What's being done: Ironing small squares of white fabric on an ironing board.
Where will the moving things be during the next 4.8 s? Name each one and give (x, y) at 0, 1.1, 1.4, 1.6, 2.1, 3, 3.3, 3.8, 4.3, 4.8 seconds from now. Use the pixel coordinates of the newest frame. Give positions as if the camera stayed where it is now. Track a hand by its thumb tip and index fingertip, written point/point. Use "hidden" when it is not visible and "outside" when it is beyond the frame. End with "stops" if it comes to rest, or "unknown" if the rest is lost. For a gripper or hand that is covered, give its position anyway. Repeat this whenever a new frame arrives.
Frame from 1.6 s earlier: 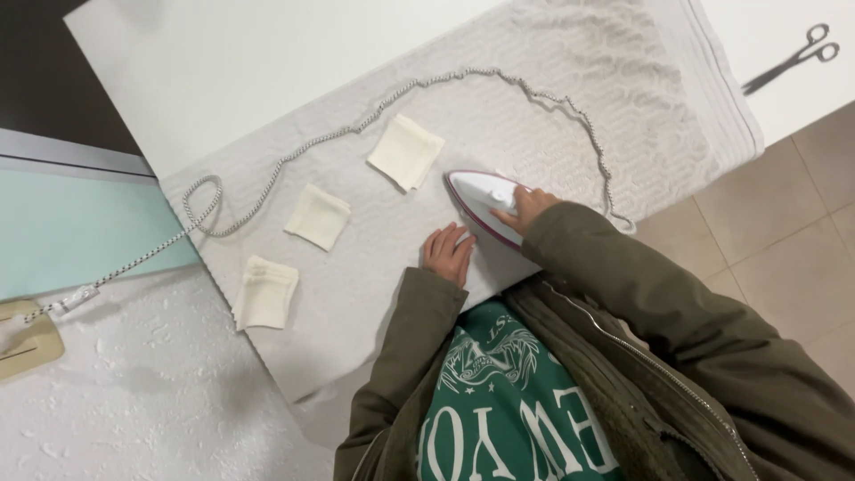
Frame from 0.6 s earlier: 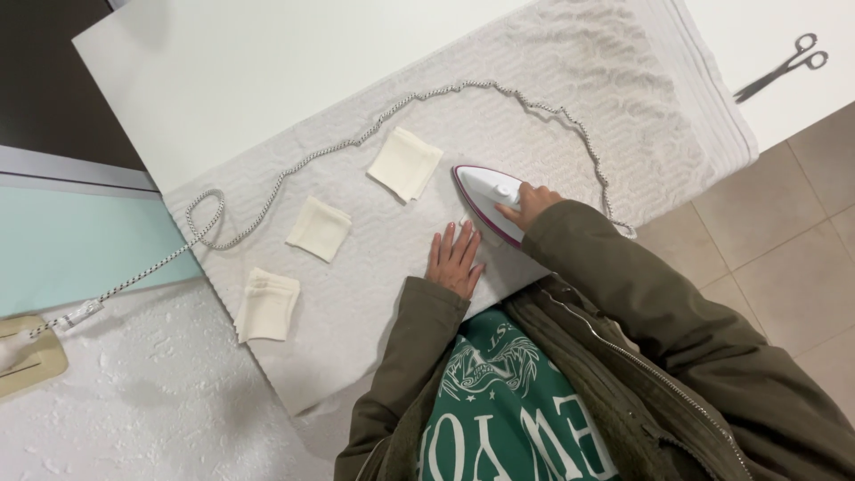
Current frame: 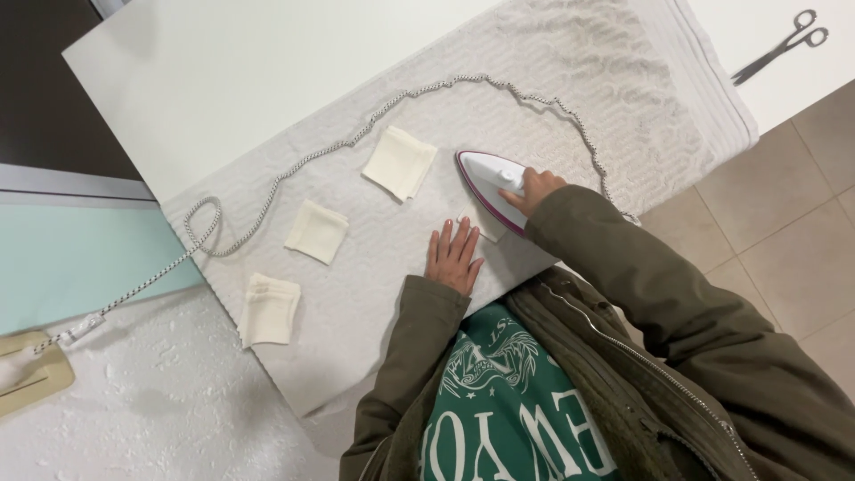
white and purple iron: (500, 186) (519, 187) (547, 174) (565, 165) (501, 210) (488, 204) (486, 209) (481, 213) (484, 217) (486, 223)
small white fabric square: (486, 220) (482, 208) (491, 209) (499, 209) (469, 242) (473, 235) (473, 235) hidden hidden hidden
left hand: (483, 260)/(477, 227) (487, 245)/(499, 226) (482, 248)/(499, 231) (493, 228)/(497, 213) (449, 233)/(438, 219) (447, 240)/(445, 234) stops
right hand: (501, 194)/(531, 189) (520, 195)/(550, 189) (547, 179)/(577, 176) (564, 169)/(597, 168) (504, 219)/(530, 213) (490, 214)/(518, 203) (489, 217)/(517, 209) (483, 223)/(513, 211) (486, 229)/(515, 218) (487, 233)/(516, 220)

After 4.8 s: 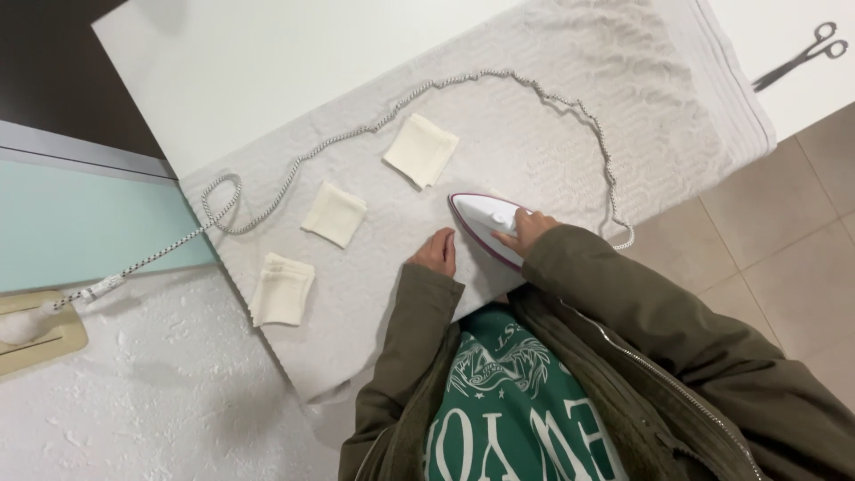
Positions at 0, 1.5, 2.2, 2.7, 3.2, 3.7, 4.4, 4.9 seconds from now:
white and purple iron: (492, 224) (519, 185) (543, 170) (553, 173) (558, 168) (551, 170) (550, 173) (500, 197)
small white fabric square: hidden (489, 224) (434, 172) (413, 149) stops
small white fabric square: (334, 214) (334, 214) (334, 214) (334, 214) (310, 210) (319, 214) (487, 204) (473, 215)
left hand: (450, 236)/(449, 230) (474, 218)/(459, 203) (416, 165)/(413, 139) (365, 156)/(353, 137) (347, 233)/(341, 210) (339, 220)/(336, 209) (462, 222)/(462, 216) (461, 201)/(458, 210)
right hand: (493, 235)/(522, 224) (520, 190)/(549, 184) (542, 173)/(572, 172) (551, 177)/(583, 176) (554, 167)/(589, 167) (547, 170)/(580, 169) (547, 184)/(580, 181) (501, 204)/(528, 200)

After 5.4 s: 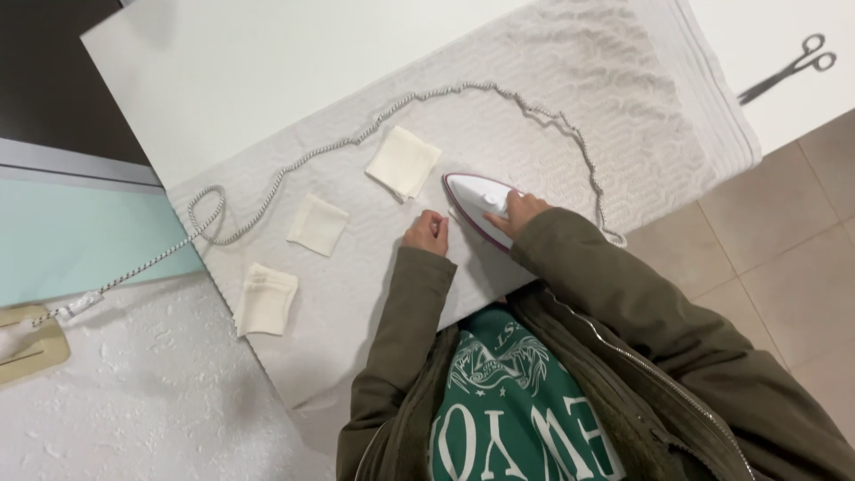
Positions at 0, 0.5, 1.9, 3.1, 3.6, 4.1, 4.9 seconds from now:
white and purple iron: (485, 204) (487, 209) (480, 206) (491, 194) (492, 185) stops
small white fabric square: (464, 223) hidden hidden (478, 224) (480, 220) stops
left hand: (447, 218)/(440, 221) (441, 222)/(436, 220) (443, 222)/(438, 220) (463, 238)/(468, 223) stops
right hand: (487, 217)/(515, 209) (488, 221)/(518, 211) (484, 217)/(512, 210) (491, 203)/(520, 197) (492, 194)/(523, 187) (494, 189)/(524, 188) (495, 187)/(525, 185)

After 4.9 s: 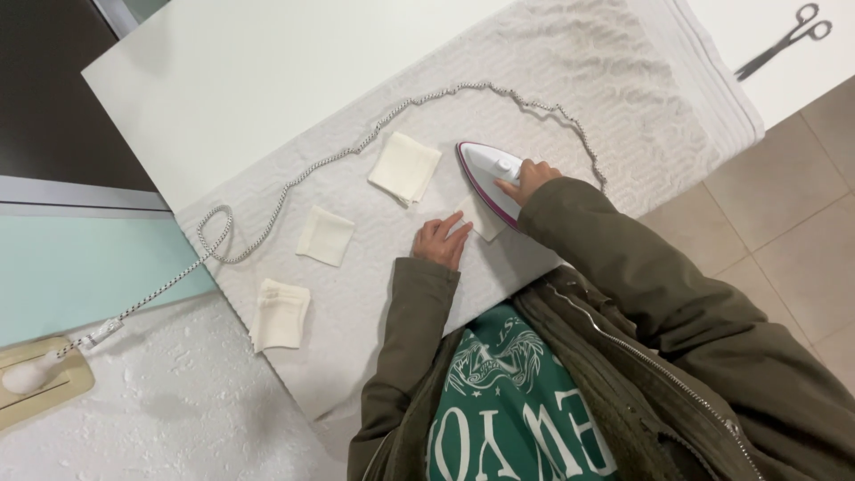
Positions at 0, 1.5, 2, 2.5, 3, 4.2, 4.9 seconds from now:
white and purple iron: (494, 179) (525, 189) (492, 209) (482, 205) (480, 210) (487, 204) (529, 187)
small white fabric square: (485, 216) (472, 211) (477, 228) hidden hidden (473, 229) (485, 215)
left hand: (463, 240)/(470, 224) (492, 251)/(487, 236) (467, 251)/(468, 233) (456, 247)/(457, 238) (457, 247)/(455, 237) (462, 235)/(453, 219) (463, 220)/(454, 217)
right hand: (496, 186)/(527, 181) (527, 199)/(556, 194) (494, 220)/(523, 210) (486, 214)/(515, 205) (481, 219)/(510, 209) (489, 211)/(519, 200) (529, 191)/(561, 190)

